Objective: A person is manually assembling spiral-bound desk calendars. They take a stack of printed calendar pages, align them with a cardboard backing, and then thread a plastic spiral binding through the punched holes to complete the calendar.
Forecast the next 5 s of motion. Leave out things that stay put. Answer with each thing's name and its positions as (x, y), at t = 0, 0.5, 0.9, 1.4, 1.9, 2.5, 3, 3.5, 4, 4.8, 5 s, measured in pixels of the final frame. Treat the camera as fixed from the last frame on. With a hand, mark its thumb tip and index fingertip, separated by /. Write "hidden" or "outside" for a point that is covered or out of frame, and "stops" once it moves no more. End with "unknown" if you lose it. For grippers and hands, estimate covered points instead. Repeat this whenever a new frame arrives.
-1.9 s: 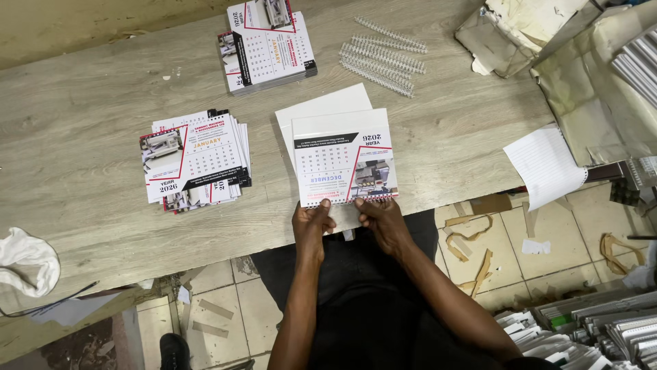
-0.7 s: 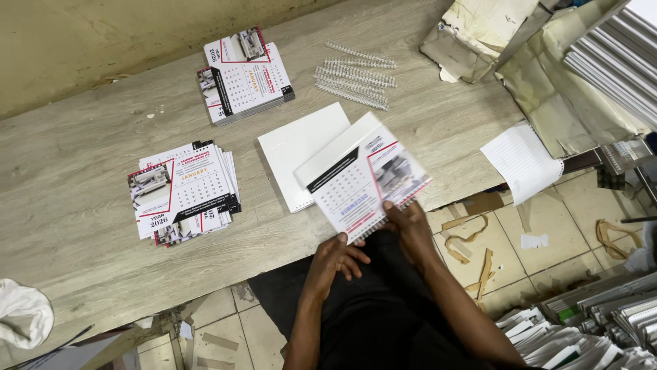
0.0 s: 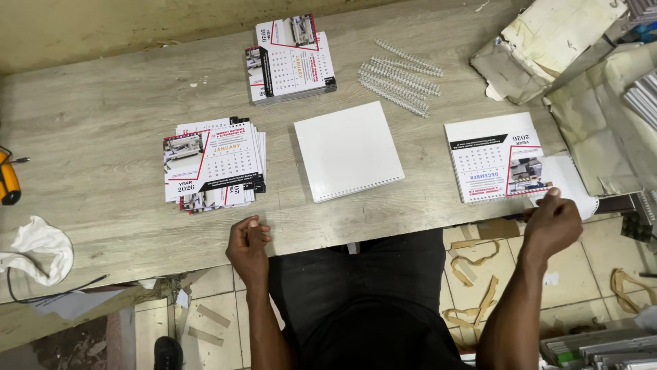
set of printed calendar pages: (210, 161) (210, 161) (204, 163) (209, 162) (202, 160) (280, 203) (301, 195) (333, 195) (355, 196) (363, 172) (363, 171)
white cardboard backing: (348, 151) (348, 151) (348, 151) (348, 151) (348, 151) (348, 151) (348, 151) (383, 157) (357, 167) (364, 166) (362, 157)
left hand: (253, 222)/(259, 219) (258, 220)/(259, 217) (253, 219)/(256, 217) (255, 218)/(257, 215) (253, 221)/(253, 215) (264, 217)/(244, 201) (288, 210)/(277, 198) (317, 205)/(303, 190) (330, 201)/(312, 194) (345, 185)/(334, 170) (344, 186)/(331, 166)
right hand: (560, 190)/(540, 213) (255, 181)/(251, 168) (246, 183)/(242, 167) (256, 182)/(238, 167) (252, 145)/(236, 133) (385, 184)/(389, 146) (402, 182)/(386, 177) (418, 208)/(426, 197) (395, 216)/(393, 189) (393, 182)/(401, 159) (392, 182)/(397, 167)

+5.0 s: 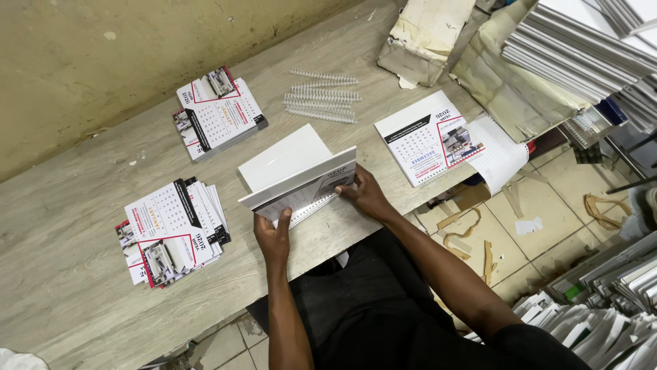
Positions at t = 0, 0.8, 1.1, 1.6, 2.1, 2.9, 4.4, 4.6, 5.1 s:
set of printed calendar pages: (305, 191) (301, 215) (297, 214) (294, 213) (296, 207) (296, 209) (296, 209) (297, 207) (301, 201)
white cardboard backing: (299, 179) (293, 199) (291, 203) (289, 205) (292, 199) (293, 201) (293, 201) (293, 198) (297, 193)
plastic spiral coil: (321, 116) (321, 116) (321, 116) (316, 120) (360, 134) (342, 258) (314, 235) (317, 237) (318, 226)
left hand: (291, 211)/(273, 196) (279, 250)/(279, 236) (283, 254)/(286, 254) (281, 256)/(284, 255) (281, 246)/(277, 254) (339, 279)/(353, 270) (281, 250)/(285, 252) (286, 249)/(288, 244) (285, 240)/(291, 237)
right hand: (334, 191)/(335, 176) (334, 221)/(339, 197) (329, 178)/(335, 179) (348, 134)/(345, 126) (380, 177)/(384, 176) (346, 280)/(332, 274) (297, 271)/(296, 265) (298, 243)/(308, 243) (296, 236)/(301, 240)

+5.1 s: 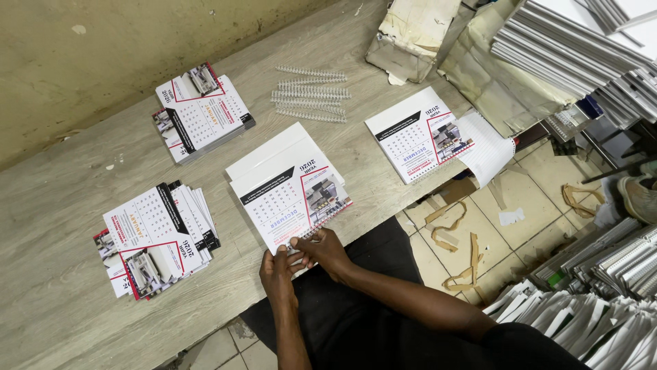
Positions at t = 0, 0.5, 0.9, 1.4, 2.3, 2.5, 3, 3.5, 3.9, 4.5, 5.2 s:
left hand: (281, 245)/(287, 242) (285, 240)/(292, 241) (282, 235)/(295, 249) (286, 238)/(291, 238) (288, 236)/(290, 237) (291, 237)/(291, 238) (293, 235)/(290, 238) (294, 236)/(291, 238) (290, 237)/(287, 238) (290, 240)/(287, 244) (314, 227)/(319, 236)
right hand: (292, 241)/(297, 244) (293, 239)/(296, 249) (299, 231)/(299, 246) (302, 228)/(306, 247) (310, 228)/(317, 237) (308, 227)/(314, 242) (309, 226)/(314, 237) (314, 226)/(315, 236) (320, 228)/(322, 234) stops

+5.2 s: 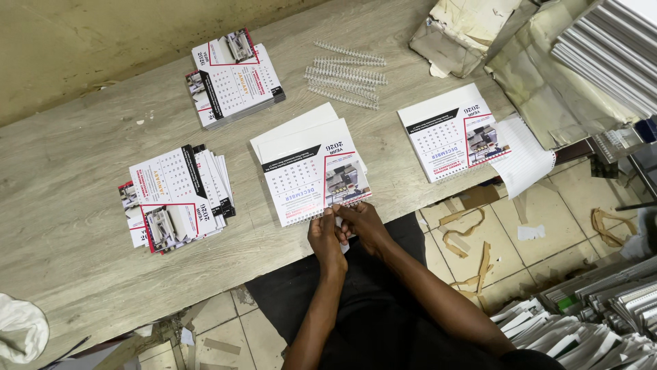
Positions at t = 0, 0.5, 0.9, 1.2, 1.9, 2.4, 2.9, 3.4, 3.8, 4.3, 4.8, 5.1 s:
left hand: (328, 210)/(332, 220) (330, 205)/(336, 218) (328, 204)/(330, 218) (331, 207)/(334, 217) (341, 204)/(344, 211) (341, 204)/(341, 212) (341, 204)/(341, 211) (343, 208)/(341, 212) (342, 211)/(340, 212) (330, 211)/(330, 215) (327, 210)/(322, 217) (321, 209)/(323, 226)
right hand: (331, 209)/(337, 218) (341, 204)/(341, 215) (345, 202)/(345, 210) (348, 200)/(349, 210) (355, 198)/(355, 206) (360, 200)/(356, 202) (361, 199)/(356, 202) (361, 198)/(358, 201) (362, 194)/(359, 204) (364, 196)/(362, 197) (361, 201)/(357, 199) (360, 203)/(357, 205)

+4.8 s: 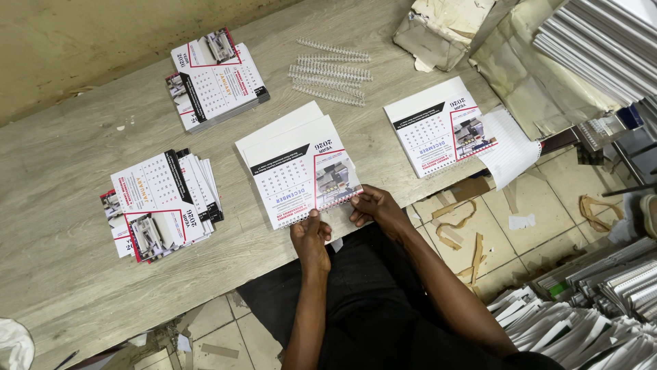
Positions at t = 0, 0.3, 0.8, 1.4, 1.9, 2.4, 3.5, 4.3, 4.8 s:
set of printed calendar pages: (306, 182) (306, 183) (305, 181) (307, 180) (312, 181) (313, 181) (321, 185) (453, 118) (429, 116)
white cardboard backing: (303, 173) (302, 175) (303, 172) (305, 172) (308, 172) (309, 173) (316, 177) (455, 146) (436, 137)
plastic spiral coil: (319, 210) (315, 212) (315, 210) (317, 210) (324, 210) (325, 210) (339, 211) (440, 84) (413, 90)
left hand: (316, 210)/(312, 218) (310, 210)/(313, 227) (313, 213)/(310, 215) (307, 211)/(304, 217) (305, 208)/(298, 216) (292, 211)/(298, 215) (309, 221)/(319, 228) (297, 218)/(303, 216) (271, 231)/(276, 224)
right hand: (350, 200)/(347, 197) (349, 201)/(347, 204) (347, 198)/(343, 201) (336, 200)/(341, 204) (335, 203)/(347, 202) (334, 199)/(347, 198) (344, 203)/(349, 200) (438, 89)/(425, 81) (314, 201)/(302, 167)

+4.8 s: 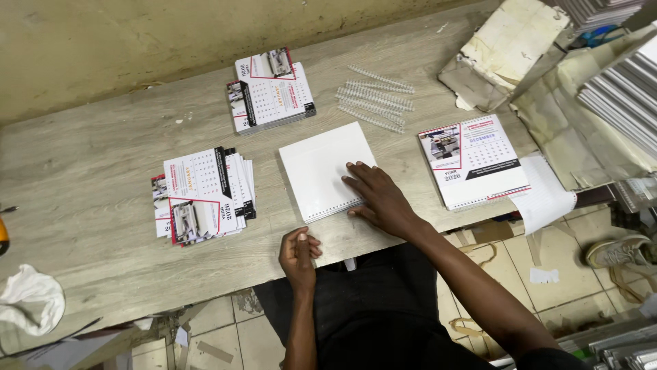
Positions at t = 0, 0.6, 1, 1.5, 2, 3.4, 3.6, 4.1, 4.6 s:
set of printed calendar pages: (200, 195) (198, 193) (199, 195) (196, 192) (198, 193) (348, 232) (353, 244) (337, 233) (282, 227)
left hand: (302, 235)/(307, 229) (237, 225)/(220, 216) (235, 223)/(220, 214) (234, 222)/(220, 212) (231, 223)/(218, 212) (305, 238)/(294, 221) (309, 246)/(317, 237) (312, 240)/(305, 239) (258, 241)/(247, 229)
right hand: (348, 213)/(342, 179) (335, 245)/(328, 239) (337, 247)/(329, 241) (339, 250)/(331, 245) (340, 251)/(333, 246) (367, 237)/(372, 212) (375, 238)/(380, 226) (377, 236)/(374, 232) (366, 205)/(359, 185)

